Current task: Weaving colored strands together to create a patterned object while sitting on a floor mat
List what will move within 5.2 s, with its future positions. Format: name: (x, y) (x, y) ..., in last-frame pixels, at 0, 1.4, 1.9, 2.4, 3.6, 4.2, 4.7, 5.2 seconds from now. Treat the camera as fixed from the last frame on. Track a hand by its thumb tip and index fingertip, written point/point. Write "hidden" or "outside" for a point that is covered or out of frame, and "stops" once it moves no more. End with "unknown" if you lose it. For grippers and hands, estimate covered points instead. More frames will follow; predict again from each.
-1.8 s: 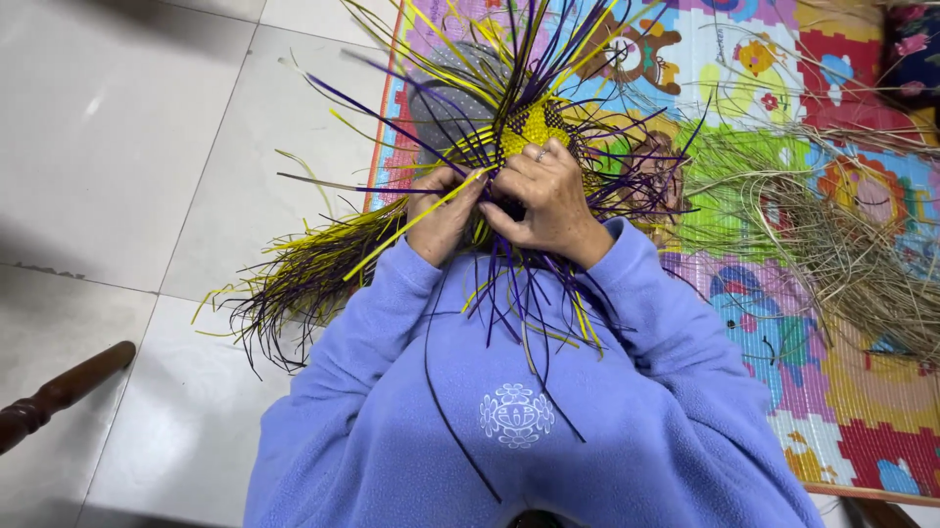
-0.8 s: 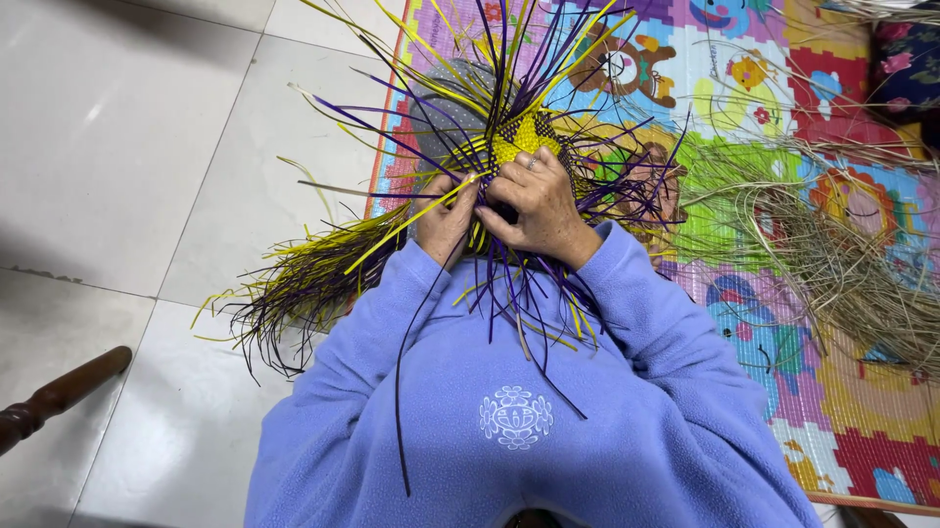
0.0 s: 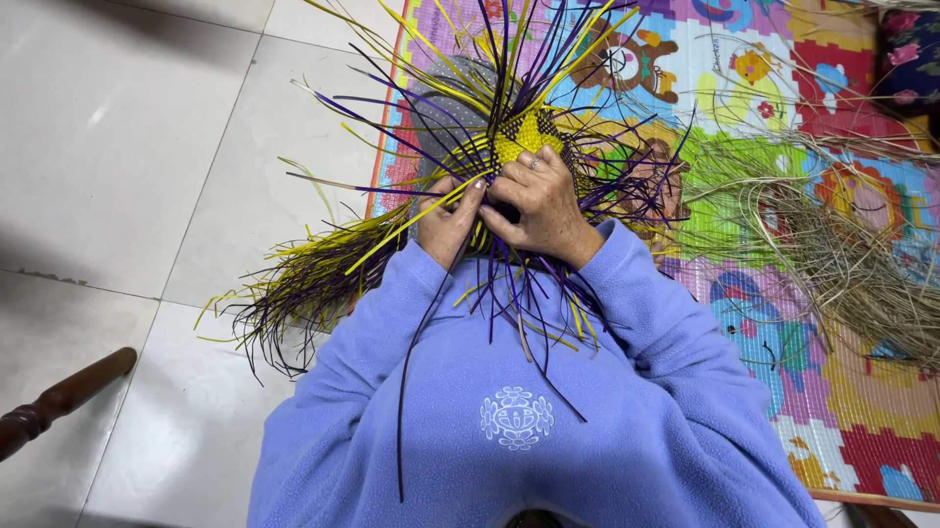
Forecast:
yellow and purple woven piece: (526, 145) (593, 169) (581, 176) (567, 175) (558, 182) (555, 179) (551, 189) (564, 199)
left hand: (478, 183)/(476, 194) (536, 169)/(527, 181) (540, 180)/(530, 191) (516, 186)/(514, 186) (513, 186)/(509, 194) (503, 193)/(496, 201) (494, 194)/(484, 205) (490, 216)/(480, 223)

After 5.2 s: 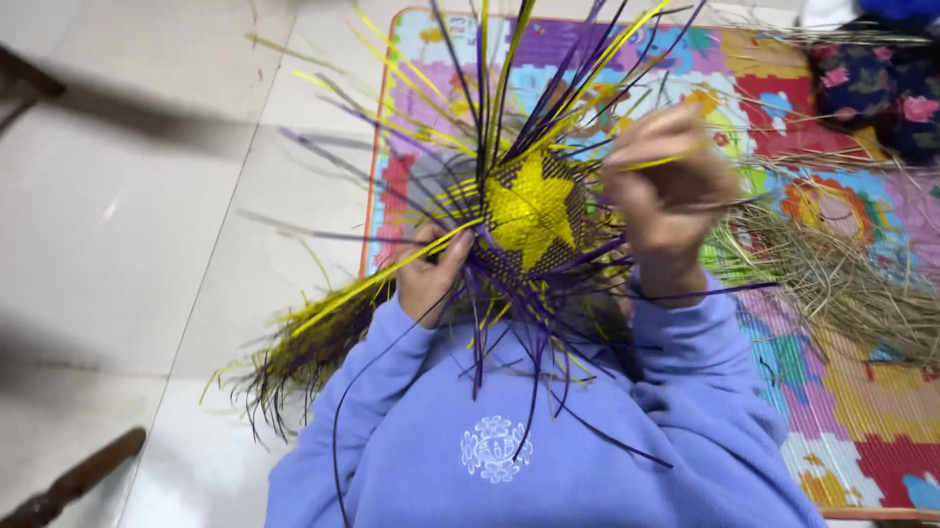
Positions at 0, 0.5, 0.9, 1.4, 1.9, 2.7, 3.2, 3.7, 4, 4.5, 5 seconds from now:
yellow and purple woven piece: (532, 214) (511, 200) (505, 200) (505, 199) (506, 198) (509, 198) (506, 203) (503, 208) (505, 204) (506, 194) (504, 193)
left hand: (464, 237)/(456, 244) (464, 230)/(463, 232) (458, 227)/(459, 229) (459, 224)/(460, 231) (460, 224)/(460, 228) (451, 225)/(443, 233) (454, 225)/(446, 236) (431, 201)/(427, 207) (441, 212)/(431, 210) (461, 234)/(449, 237) (429, 230)/(442, 245)
right hand: (607, 160)/(617, 158) (615, 89)/(631, 84) (598, 111)/(611, 109) (588, 114)/(598, 108) (580, 115)/(591, 108) (503, 197)/(499, 191) (497, 196)/(494, 192) (492, 199)/(489, 196) (494, 198)/(491, 196) (586, 237)/(589, 228) (672, 316)/(676, 322)

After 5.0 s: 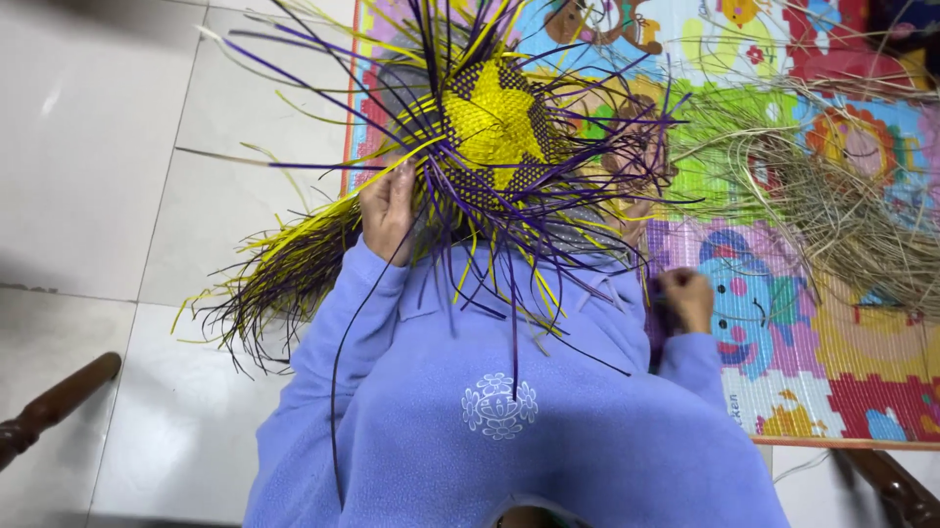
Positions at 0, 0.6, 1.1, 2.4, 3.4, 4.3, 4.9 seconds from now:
yellow and purple woven piece: (495, 128) (503, 125) (488, 117) (489, 118) (405, 98) (230, 82) (461, 116)
left hand: (408, 168)/(423, 186) (413, 176)/(421, 169) (428, 170)/(428, 170) (433, 167)/(435, 167) (350, 152)/(348, 157) (194, 160)/(206, 180) (410, 171)/(398, 176)
right hand: (668, 271)/(671, 276) (486, 187)/(493, 175) (454, 175)/(436, 153) (448, 172)/(440, 173) (562, 110)/(554, 104) (544, 145)/(562, 110) (446, 246)/(425, 226)

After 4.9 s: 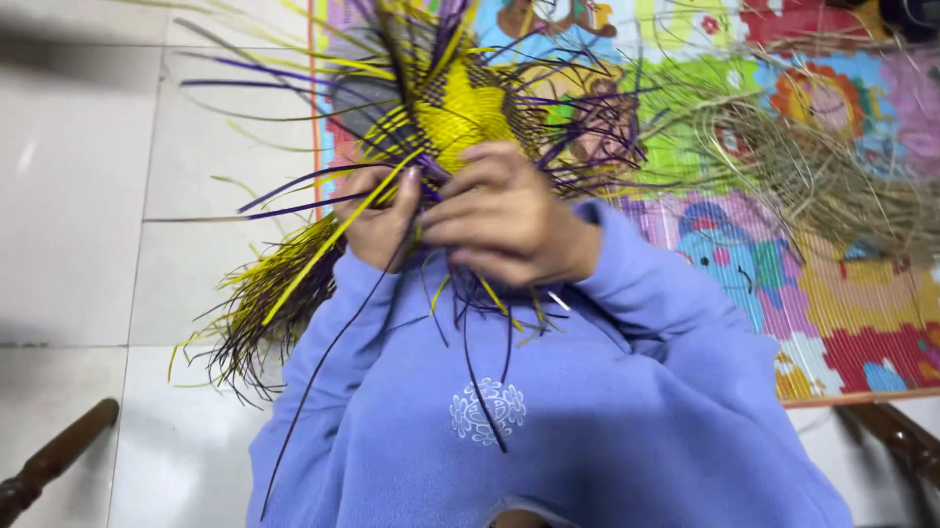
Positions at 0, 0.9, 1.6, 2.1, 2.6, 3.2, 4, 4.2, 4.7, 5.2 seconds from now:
yellow and purple woven piece: (461, 117) (507, 128) (504, 128) (506, 128) (505, 128) (496, 127) (493, 139) (489, 152) (485, 143) (480, 137)
left hand: (410, 174)/(396, 180) (367, 331)/(416, 331) (439, 209)/(421, 193) (427, 206)/(417, 196) (421, 170)/(423, 173) (429, 172)/(427, 177) (423, 169)/(426, 173) (421, 169)/(427, 166) (413, 171)/(419, 174) (417, 163)/(424, 159)
right hand: (454, 254)/(431, 234) (477, 263)/(506, 257) (472, 264)/(499, 259) (472, 261)/(499, 260) (474, 261)/(499, 258) (513, 192)/(508, 175) (447, 21)/(446, 25) (463, 165)/(448, 117) (425, 156)/(434, 143) (424, 149)/(419, 146)

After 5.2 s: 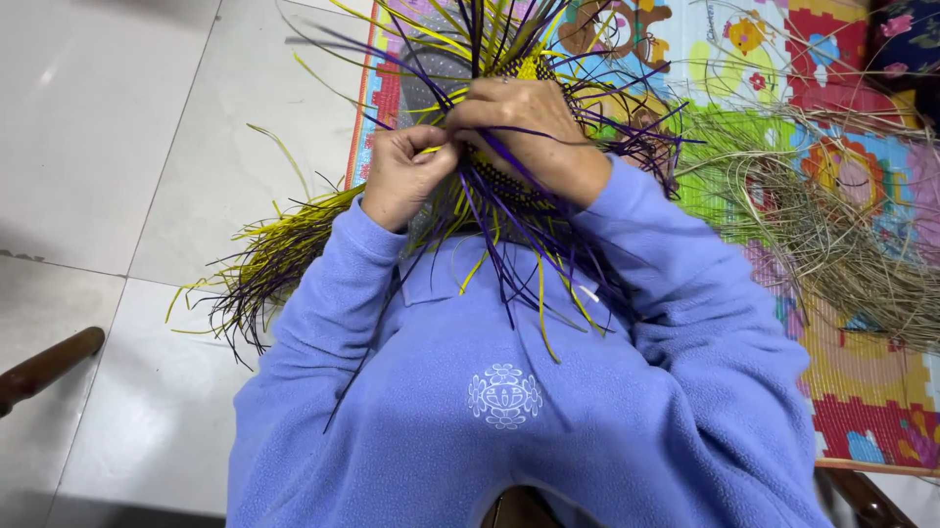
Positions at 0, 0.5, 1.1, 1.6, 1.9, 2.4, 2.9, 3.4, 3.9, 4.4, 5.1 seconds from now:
yellow and purple woven piece: (514, 132) (514, 136) (513, 142) (517, 135) (516, 139) (511, 135) (514, 141) (506, 131) (511, 133) (515, 133) (536, 137)
left hand: (449, 153)/(455, 150) (450, 152)/(454, 147) (454, 154)/(454, 155) (457, 153)/(458, 155) (456, 152)/(459, 146) (452, 148)/(455, 146) (459, 147)/(457, 146) (457, 147)/(452, 174) (472, 155)/(465, 146) (477, 156)/(477, 140) (452, 171)/(453, 170)
right hand: (464, 136)/(459, 132) (473, 137)/(472, 121) (469, 134)/(469, 123) (480, 148)/(474, 143) (466, 129)/(468, 120) (476, 150)/(473, 142) (474, 130)/(482, 121) (498, 176)/(500, 173) (490, 151)/(482, 136) (492, 168)/(492, 159) (420, 267)/(408, 262)

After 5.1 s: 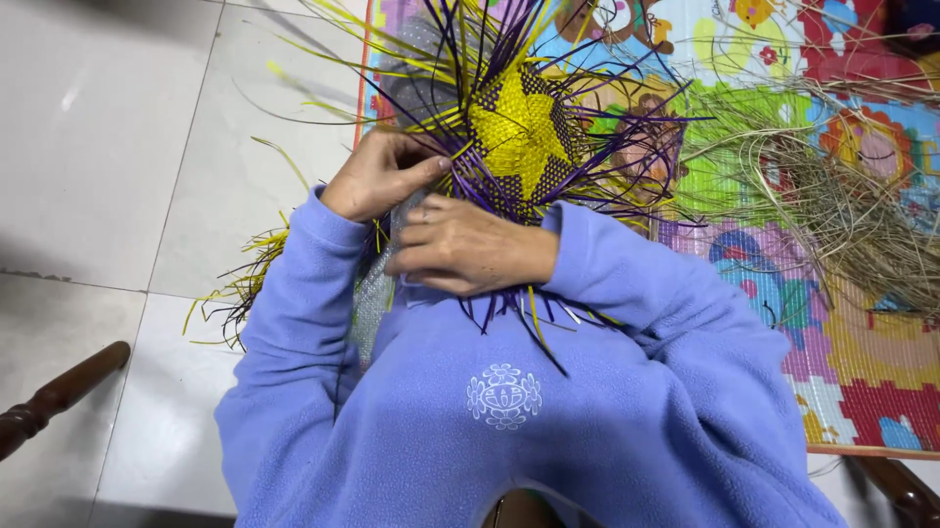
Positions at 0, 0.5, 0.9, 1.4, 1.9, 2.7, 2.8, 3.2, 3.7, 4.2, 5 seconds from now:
yellow and purple woven piece: (520, 133) (513, 137) (514, 137) (513, 131) (511, 128) (502, 130) (501, 130) (499, 132) (502, 126) (498, 130) (505, 124)
right hand: (409, 271)/(398, 267) (491, 166)/(489, 98) (495, 167)/(492, 99) (487, 177)/(492, 95) (483, 172)/(478, 138) (457, 148)/(446, 136) (456, 145)/(448, 134) (447, 141)/(446, 131) (452, 157)/(447, 154) (441, 138)/(444, 126) (450, 136)/(442, 136)

